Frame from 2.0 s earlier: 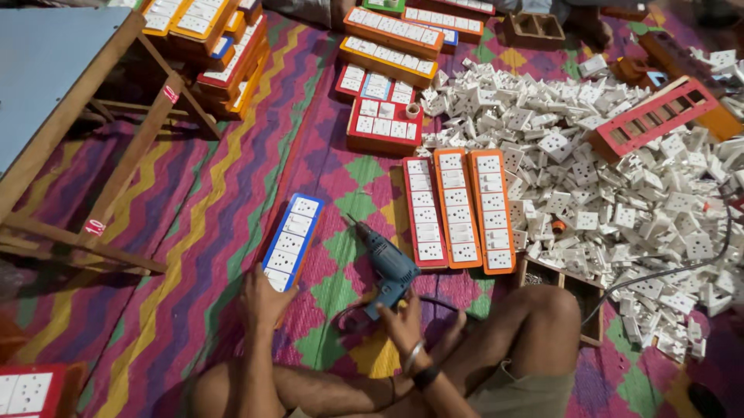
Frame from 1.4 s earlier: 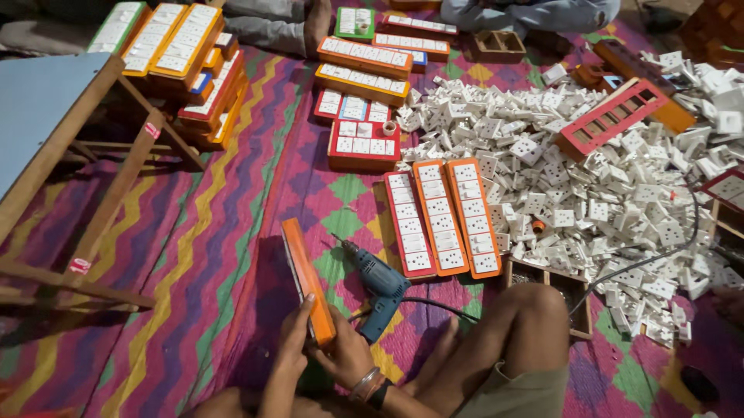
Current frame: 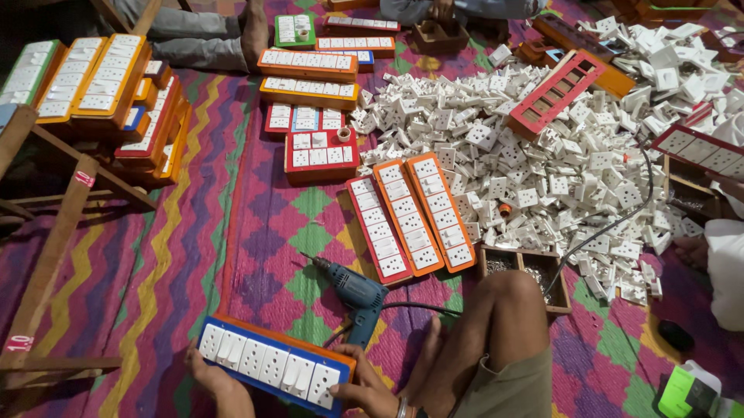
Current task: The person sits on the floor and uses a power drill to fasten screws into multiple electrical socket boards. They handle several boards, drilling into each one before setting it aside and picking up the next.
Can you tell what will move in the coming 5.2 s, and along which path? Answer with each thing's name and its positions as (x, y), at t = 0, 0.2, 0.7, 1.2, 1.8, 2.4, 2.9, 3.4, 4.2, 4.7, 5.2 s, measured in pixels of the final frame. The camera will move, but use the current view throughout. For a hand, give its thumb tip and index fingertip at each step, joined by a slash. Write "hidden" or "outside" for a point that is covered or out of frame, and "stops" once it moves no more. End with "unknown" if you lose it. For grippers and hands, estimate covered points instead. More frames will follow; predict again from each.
blue-faced socket board: (274, 365) (274, 362) (272, 363) (260, 361) (260, 342) (242, 245) (85, 71) (86, 94) (74, 111) (65, 124) hidden
orange socket board: (441, 211) (441, 211) (441, 211) (441, 211) (441, 211) (441, 211) (441, 211) (441, 211) (444, 223) (448, 221) (306, 295)
left hand: (191, 348)/(197, 332) (194, 348)/(201, 331) (190, 347)/(200, 333) (180, 361)/(190, 349) (219, 340)/(221, 327) (223, 278)/(217, 272) (257, 287)/(232, 278) (257, 285)/(235, 279) (270, 327)/(247, 314) (267, 372)/(240, 363) (311, 310)/(291, 307)
right hand: (332, 388)/(335, 349) (332, 381)/(335, 351) (328, 386)/(332, 348) (316, 403)/(318, 339) (310, 390)/(318, 326) (307, 284)/(313, 246) (110, 90)/(120, 62) (101, 103)/(117, 97) (436, 257)/(469, 236) (429, 236)/(469, 221) (321, 336)/(335, 288)

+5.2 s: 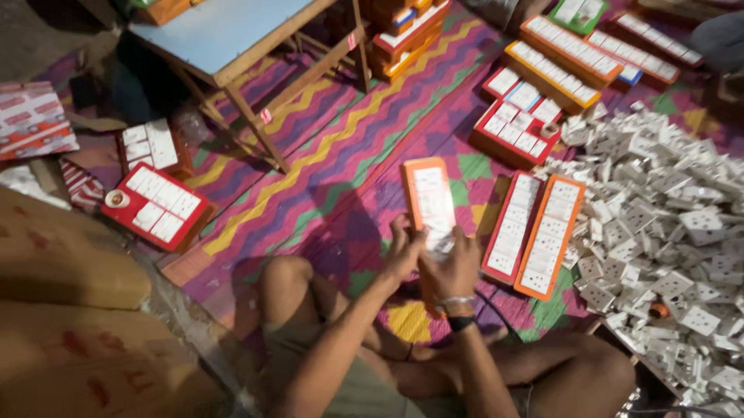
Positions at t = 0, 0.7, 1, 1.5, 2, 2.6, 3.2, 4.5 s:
blue power drill: (458, 266) (451, 269) (450, 263) (454, 268) (503, 261) (495, 264) stops
orange socket board: (431, 215) (363, 227) (361, 220) (373, 239) (376, 232) (376, 230) (377, 229) (388, 220)
left hand: (425, 229)/(412, 216) (372, 214)/(372, 197) (380, 236)/(368, 193) (393, 256)/(379, 212) (386, 251)/(368, 211) (389, 247)/(370, 208) (390, 245)/(369, 207) (390, 230)/(387, 200)
right hand: (420, 249)/(457, 226) (437, 286)/(443, 291) (430, 282)/(436, 283) (463, 274)/(452, 274) (485, 290)/(484, 271) stops

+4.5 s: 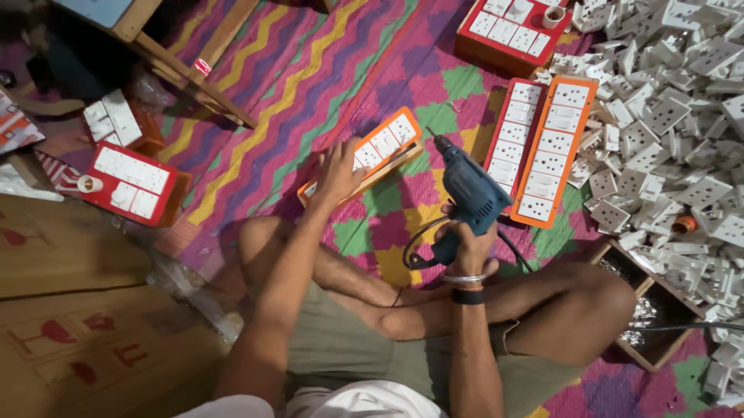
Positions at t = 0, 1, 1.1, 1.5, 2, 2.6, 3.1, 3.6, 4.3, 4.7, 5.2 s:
blue power drill: (471, 192) (448, 189) (450, 189) (448, 189) (448, 191) (450, 187) (454, 187) (456, 185) (457, 187) (455, 188) (449, 190)
left hand: (368, 170)/(357, 137) (398, 143)/(399, 124) (397, 144)/(398, 125) (396, 145)/(397, 125) (395, 147)/(397, 126) (395, 150)/(396, 126) stops
right hand: (455, 222)/(463, 196) (437, 220)/(448, 200) (437, 220)/(450, 198) (436, 220)/(453, 193) (436, 220)/(449, 194) (458, 210)/(455, 193) (448, 219)/(461, 191) (447, 218)/(468, 192) (479, 208)/(448, 187) (495, 205)/(448, 183) (487, 209)/(447, 190)

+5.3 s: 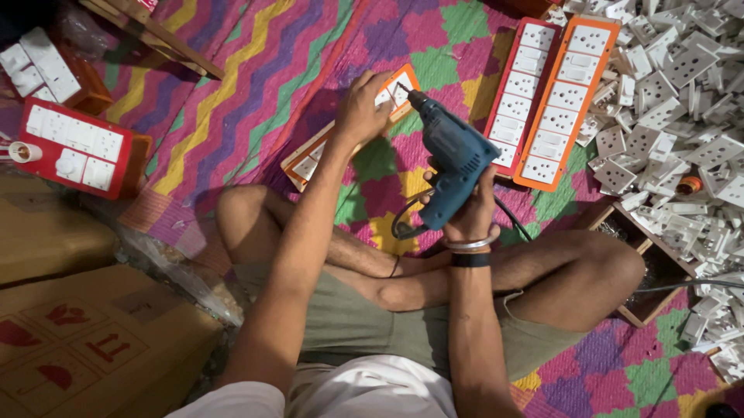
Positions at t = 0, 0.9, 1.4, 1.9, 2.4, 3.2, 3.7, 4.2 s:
right hand: (500, 168)/(451, 147) (463, 185)/(486, 163) (460, 184)/(485, 164) (461, 185)/(485, 166) (460, 184)/(483, 165) (426, 189)/(474, 139) (435, 180)/(458, 154) (450, 168)/(451, 156)

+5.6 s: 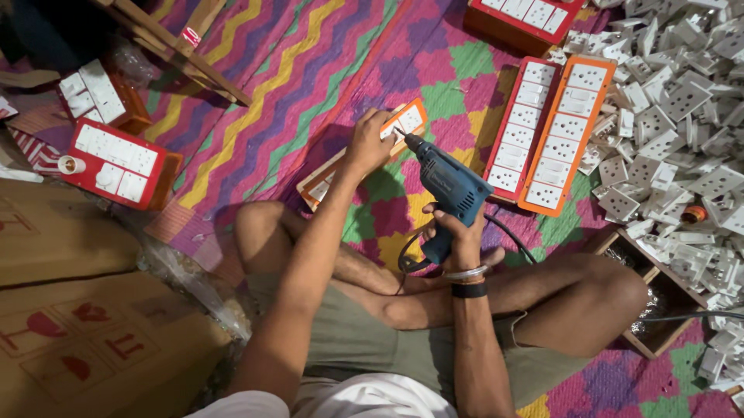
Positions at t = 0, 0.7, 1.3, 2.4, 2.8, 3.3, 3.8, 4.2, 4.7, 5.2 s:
blue power drill: (451, 189) (447, 168) (436, 176) (436, 184) (419, 188) (418, 185) (410, 191) (403, 194) (392, 187) (374, 189)
orange socket board: (363, 153) (356, 141) (358, 140) (359, 144) (361, 138) (361, 139) (363, 137) (363, 137) (358, 135) (353, 131)
left hand: (392, 132)/(391, 113) (386, 119)/(388, 95) (375, 131)/(375, 114) (374, 139)/(374, 113) (370, 141)/(365, 123) (365, 141)/(364, 125) (355, 149)/(355, 128) (355, 150)/(350, 134) (341, 152)/(342, 129) (331, 157)/(325, 139)
right hand: (438, 211)/(454, 187) (432, 197)/(447, 172) (423, 208)/(439, 182) (419, 205)/(434, 184) (405, 216)/(428, 187) (403, 212)/(424, 188) (399, 222)/(419, 193) (393, 223)/(410, 193) (381, 222)/(405, 176) (368, 226)/(389, 175)

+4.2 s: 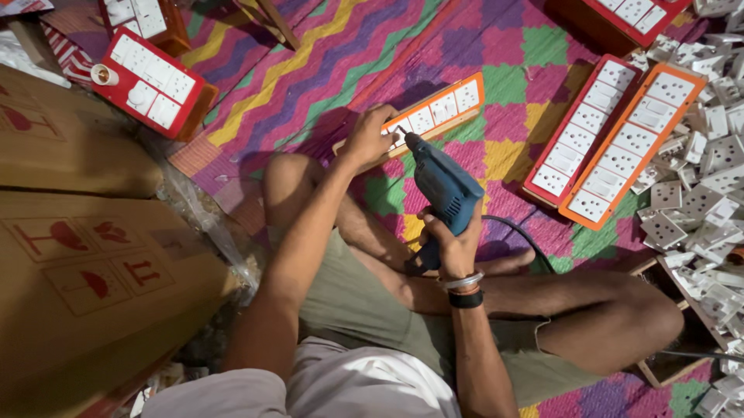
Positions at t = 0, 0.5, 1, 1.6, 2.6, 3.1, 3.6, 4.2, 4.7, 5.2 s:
blue power drill: (445, 188) (435, 179) (417, 177) (399, 175) (395, 183) (385, 188) (379, 191) (494, 177) (523, 198) (530, 198)
orange socket board: (409, 122) (405, 119) (401, 114) (402, 114) (406, 112) (402, 114) (398, 119) (408, 117) (400, 120) (392, 105)
left hand: (397, 133)/(396, 116) (383, 133)/(389, 109) (372, 136)/(369, 116) (369, 138)/(370, 114) (366, 140)/(362, 122) (349, 144)/(349, 127) (345, 151)/(344, 136) (414, 113)/(401, 81) (446, 69)/(457, 58) (335, 130)/(328, 112)
right hand: (429, 216)/(452, 188) (416, 212)/(451, 171) (402, 214)/(435, 165) (392, 209)/(419, 156) (392, 218)/(413, 164) (386, 227)/(405, 171) (379, 225)/(395, 172) (472, 206)/(508, 179) (502, 211)/(539, 195) (506, 212)/(541, 199)

